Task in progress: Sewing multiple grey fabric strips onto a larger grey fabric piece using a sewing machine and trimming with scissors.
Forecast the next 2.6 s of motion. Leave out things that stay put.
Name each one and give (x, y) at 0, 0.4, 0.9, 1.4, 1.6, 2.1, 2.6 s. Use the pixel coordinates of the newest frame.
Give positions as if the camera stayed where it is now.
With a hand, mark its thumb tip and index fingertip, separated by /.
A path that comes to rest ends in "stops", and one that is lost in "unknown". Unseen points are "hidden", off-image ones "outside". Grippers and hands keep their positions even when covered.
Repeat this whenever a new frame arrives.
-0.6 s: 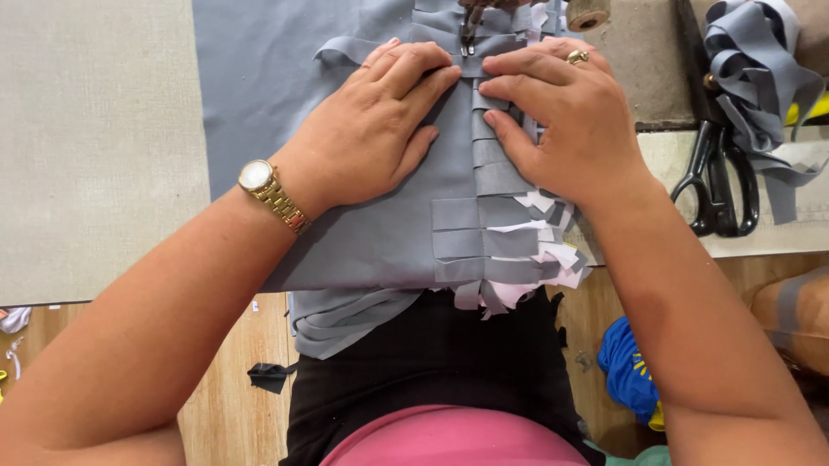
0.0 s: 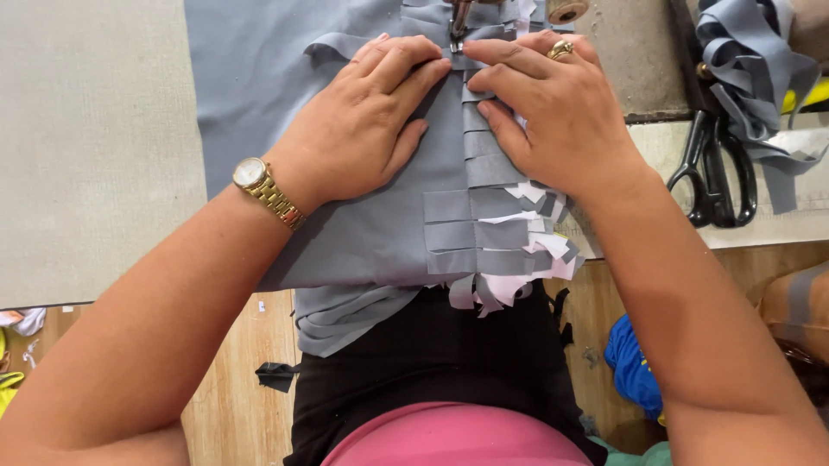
large grey fabric piece with fringe: (381, 158) (380, 154) (381, 154) (377, 144) (375, 133) stops
long grey fabric strip: (345, 45) (342, 39) (346, 41) (346, 33) (340, 22) (372, 32) (368, 26)
black tailor scissors: (706, 119) (706, 119) (706, 119) (706, 119) (706, 119) (706, 119) (674, 144)
left hand: (425, 122)/(448, 61) (424, 122)/(447, 61) (426, 120)/(449, 58) (425, 109)/(449, 46) (423, 100)/(445, 36) (330, 43)/(319, 30) (332, 30)/(317, 18)
right hand: (484, 98)/(477, 86) (486, 100)/(478, 85) (483, 92)/(480, 84) (487, 81)/(481, 70) (496, 74)/(482, 55) (682, 198)/(724, 162) (714, 222)/(701, 198)

